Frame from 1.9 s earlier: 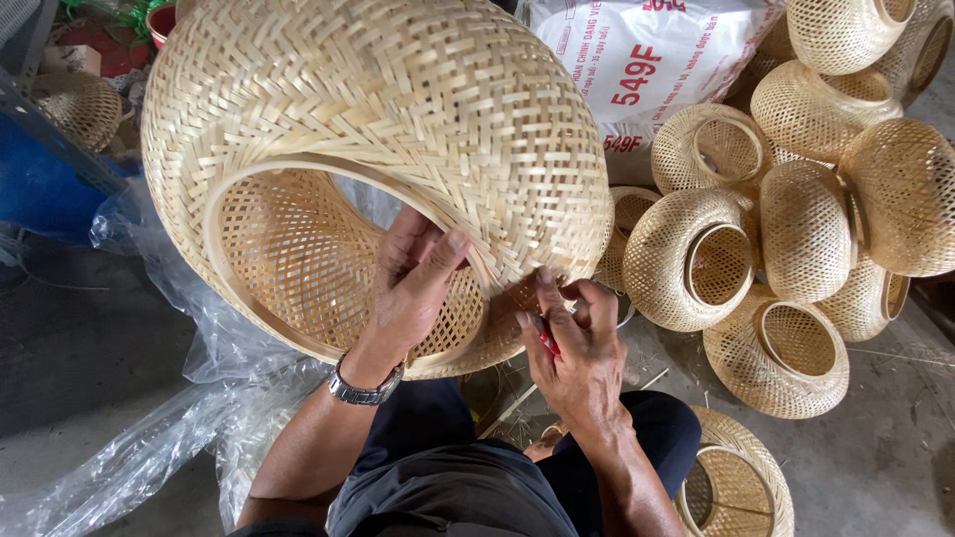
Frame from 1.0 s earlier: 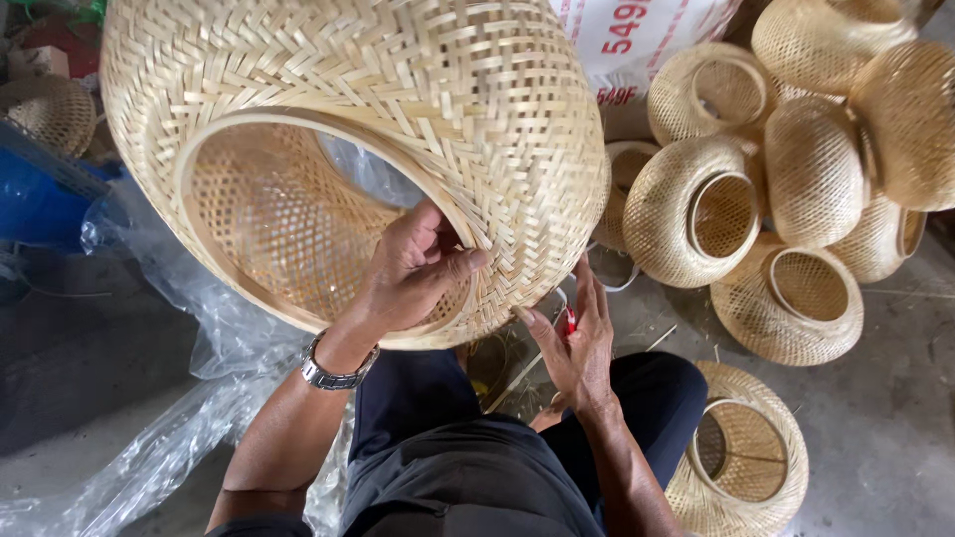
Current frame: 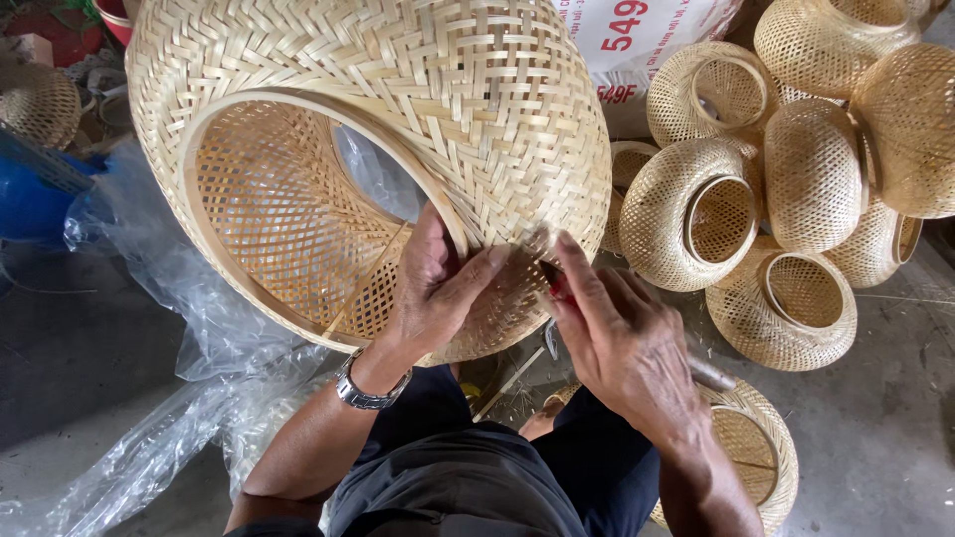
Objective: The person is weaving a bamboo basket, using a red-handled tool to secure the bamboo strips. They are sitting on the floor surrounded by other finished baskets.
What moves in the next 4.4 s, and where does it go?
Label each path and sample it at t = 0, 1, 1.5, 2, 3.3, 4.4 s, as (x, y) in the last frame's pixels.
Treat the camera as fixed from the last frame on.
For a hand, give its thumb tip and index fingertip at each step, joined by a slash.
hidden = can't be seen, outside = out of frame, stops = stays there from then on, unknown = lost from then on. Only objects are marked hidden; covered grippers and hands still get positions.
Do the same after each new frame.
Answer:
large woven bamboo basket: (370, 161) (359, 169) (347, 167) (352, 166) (343, 167) (374, 171)
red-handled knife tool: (627, 321) (626, 324) (612, 339) (627, 323) (636, 331) (639, 283)
left hand: (498, 252)/(484, 196) (496, 261)/(490, 208) (494, 255)/(486, 208) (490, 260)/(488, 208) (437, 223)/(460, 185) (485, 258)/(482, 198)
right hand: (554, 302)/(571, 236) (550, 285)/(533, 246) (536, 296)/(534, 258) (541, 300)/(550, 234) (557, 298)/(545, 253) (528, 304)/(517, 267)

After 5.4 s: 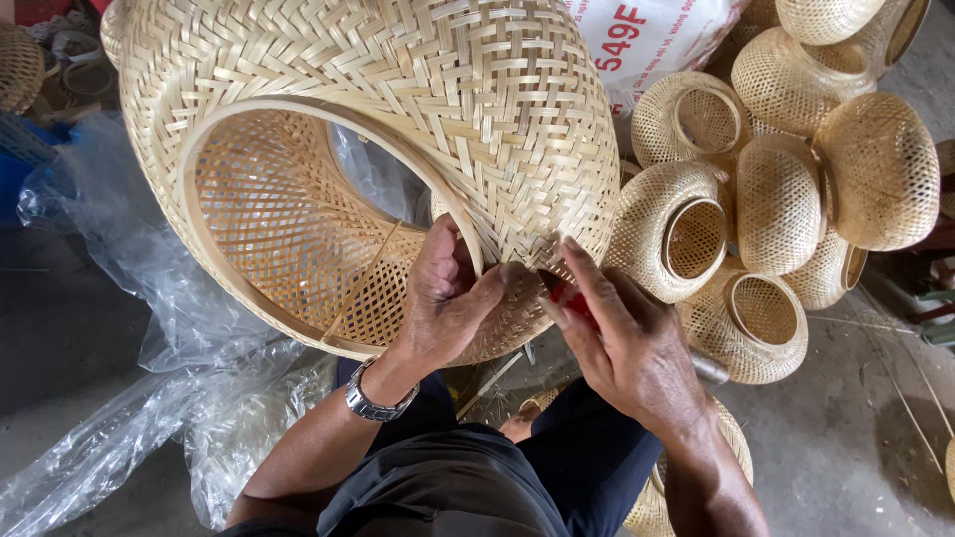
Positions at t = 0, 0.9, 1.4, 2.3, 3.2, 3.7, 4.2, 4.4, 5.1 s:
large woven bamboo basket: (370, 164) (373, 165) (377, 163) (386, 163) (386, 165) (383, 163) (387, 163) (385, 163) (394, 157)
red-handled knife tool: (627, 325) (638, 326) (632, 313) (775, 291) (651, 315) (643, 313) (645, 307) (651, 309) (667, 272)
left hand: (503, 273)/(494, 217) (508, 281)/(503, 225) (509, 278)/(502, 234) (506, 278)/(497, 244) (512, 280)/(503, 245) (513, 284)/(501, 251) (515, 286)/(505, 253) (515, 284)/(503, 258) (479, 239)/(482, 211)
right hand: (559, 308)/(574, 242) (559, 287)/(550, 247) (553, 295)/(546, 238) (691, 213)/(703, 153) (545, 295)/(537, 231) (558, 275)/(550, 233) (559, 281)/(556, 220) (557, 282)/(543, 235) (625, 212)/(645, 178)

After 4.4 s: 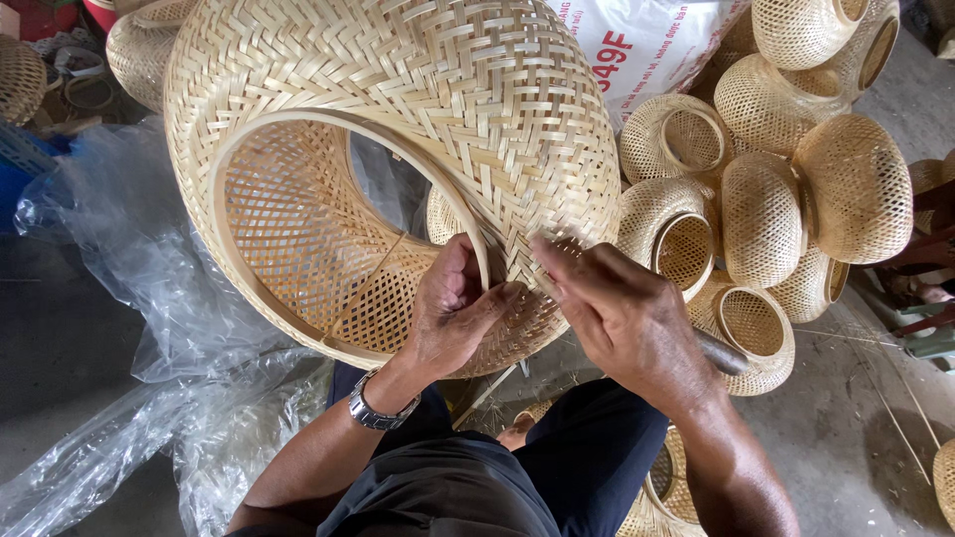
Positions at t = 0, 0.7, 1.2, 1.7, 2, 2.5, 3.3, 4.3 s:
large woven bamboo basket: (391, 173) (399, 168) (431, 152) (412, 151) (397, 156) (418, 165) (420, 136) (385, 148)
red-handled knife tool: (645, 310) (661, 279) (631, 298) (600, 298) (627, 279) (654, 258) (599, 305) (596, 318)
left hand: (515, 288)/(503, 263) (480, 244)/(484, 218) (485, 113)/(479, 86) (474, 178)/(476, 141) (473, 216)/(474, 175) (445, 228)/(452, 194) (432, 85)/(441, 69) (424, 150)/(429, 121)
right hand: (555, 286)/(541, 241) (620, 221)/(638, 189) (592, 256)/(608, 208) (574, 267)/(603, 211) (601, 258)/(628, 203) (593, 264)/(629, 166) (539, 289)/(594, 217) (548, 274)/(583, 242)

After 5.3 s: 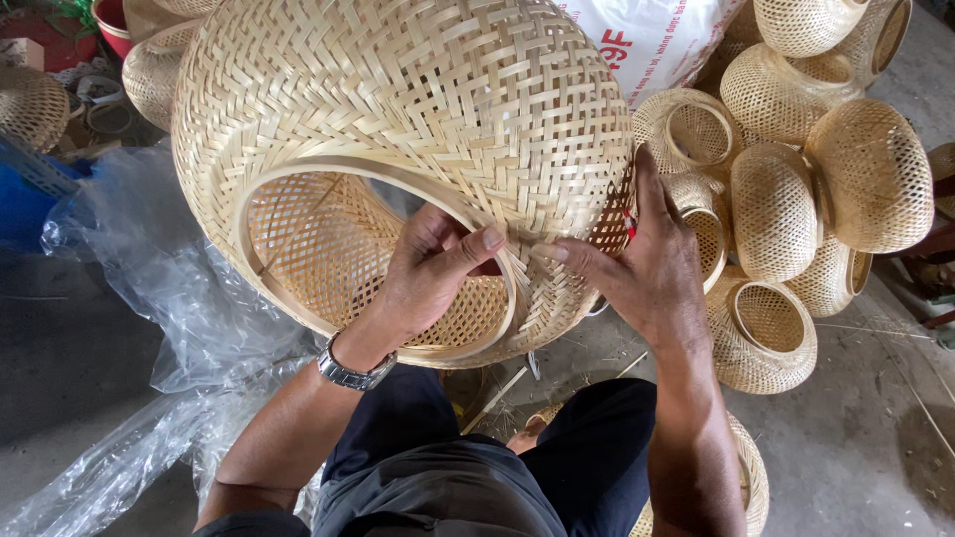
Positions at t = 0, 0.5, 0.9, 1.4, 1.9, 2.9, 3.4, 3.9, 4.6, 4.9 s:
large woven bamboo basket: (403, 172) (393, 176) (391, 173) (380, 168) (376, 171) (358, 176) (354, 176) (401, 179) (360, 172) (356, 174)
red-handled knife tool: (636, 246) (626, 248) (625, 243) (626, 281) (615, 287) (582, 292) (594, 289) (630, 322) (634, 325) (629, 311)
left hand: (490, 237)/(500, 225) (474, 244)/(484, 230) (475, 246)/(482, 233) (445, 230)/(456, 214) (476, 252)/(473, 254) (453, 242)/(453, 246) (459, 249)/(456, 266) (384, 213)/(382, 186) (469, 206)/(464, 169) (469, 214)/(461, 171)
right hand: (547, 251)/(642, 146) (535, 240)/(646, 143) (529, 244)/(650, 142) (546, 278)/(638, 180) (540, 265)/(621, 195) (494, 284)/(612, 195) (512, 278)/(630, 192) (552, 310)/(667, 239) (566, 298)/(585, 244) (537, 296)/(568, 229)

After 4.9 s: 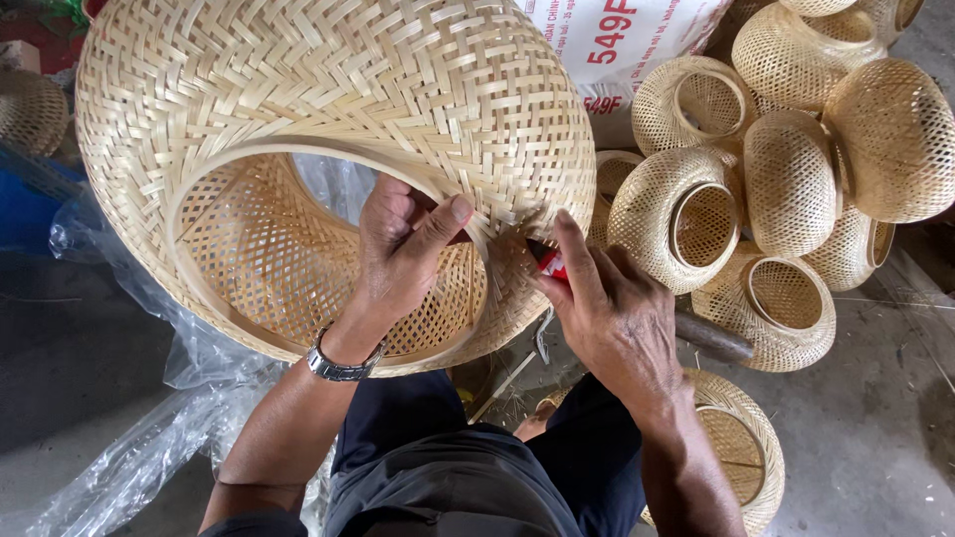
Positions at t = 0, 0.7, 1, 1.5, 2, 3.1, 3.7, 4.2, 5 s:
large woven bamboo basket: (337, 167) (331, 172) (338, 172) (330, 172) (326, 174) (377, 176) (379, 140) (363, 152) (369, 164)
red-handled knife tool: (634, 301) (638, 307) (622, 301) (612, 293) (620, 296) (662, 225) (601, 290) (590, 299) (628, 266)
left hand: (460, 205)/(450, 158) (457, 214)/(448, 171) (458, 217)/(447, 174) (446, 212)/(438, 164) (444, 215)/(439, 171) (332, 164)/(349, 148) (410, 106)/(428, 75) (395, 162)/(401, 140) (460, 232)/(462, 212)
right hand: (537, 287)/(567, 217) (539, 279)/(528, 236) (537, 264)/(531, 228) (539, 278)/(554, 205) (522, 280)/(514, 227) (602, 209)/(620, 119) (553, 262)/(588, 198) (539, 282)/(574, 214) (548, 234)/(619, 156)

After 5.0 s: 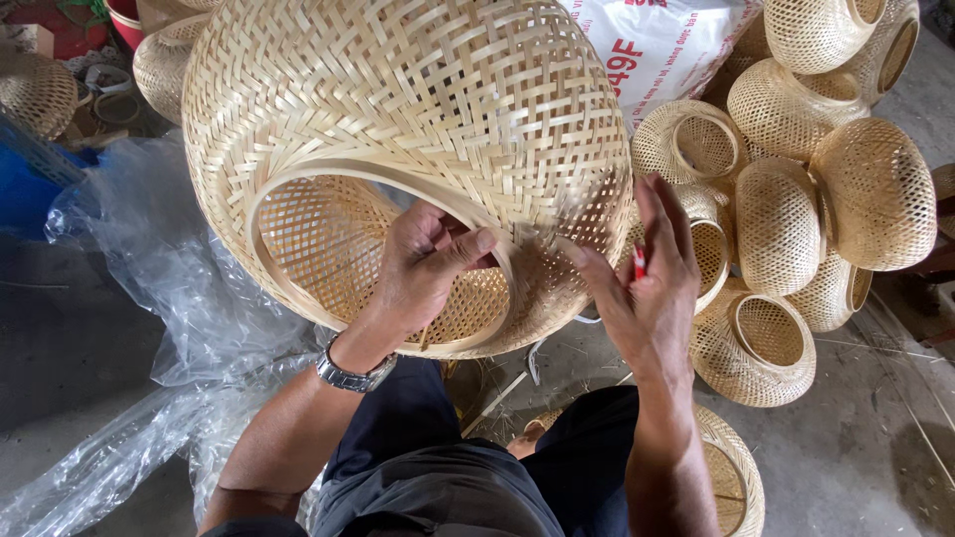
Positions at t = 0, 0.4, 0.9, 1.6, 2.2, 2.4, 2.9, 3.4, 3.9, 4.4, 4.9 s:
large woven bamboo basket: (406, 167) (411, 173) (419, 175) (427, 171) (482, 186) (495, 188) (512, 186) (531, 203) (544, 235) (801, 414) outside
red-handled knife tool: (640, 280) (629, 270) (648, 278) (674, 278) (694, 315) (695, 353) (561, 414) (565, 399) (602, 384) outside outside
left hand: (485, 237)/(487, 219) (498, 259)/(505, 235) (522, 274)/(526, 253) (530, 280)/(529, 266) (593, 286)/(592, 265) (623, 284)/(617, 268) (641, 273)/(633, 258) (657, 259)/(642, 253) (675, 225)/(655, 206) (702, 297)/(703, 275) (559, 380)/(551, 377)
right hand: (567, 246)/(638, 179) (548, 248)/(634, 166) (561, 258)/(641, 185) (598, 247)/(665, 189) (659, 254)/(695, 225) (675, 293)/(677, 304) (495, 383)/(507, 343) (492, 382)/(508, 345) (516, 364)/(541, 340) (811, 492)/(815, 487) outside

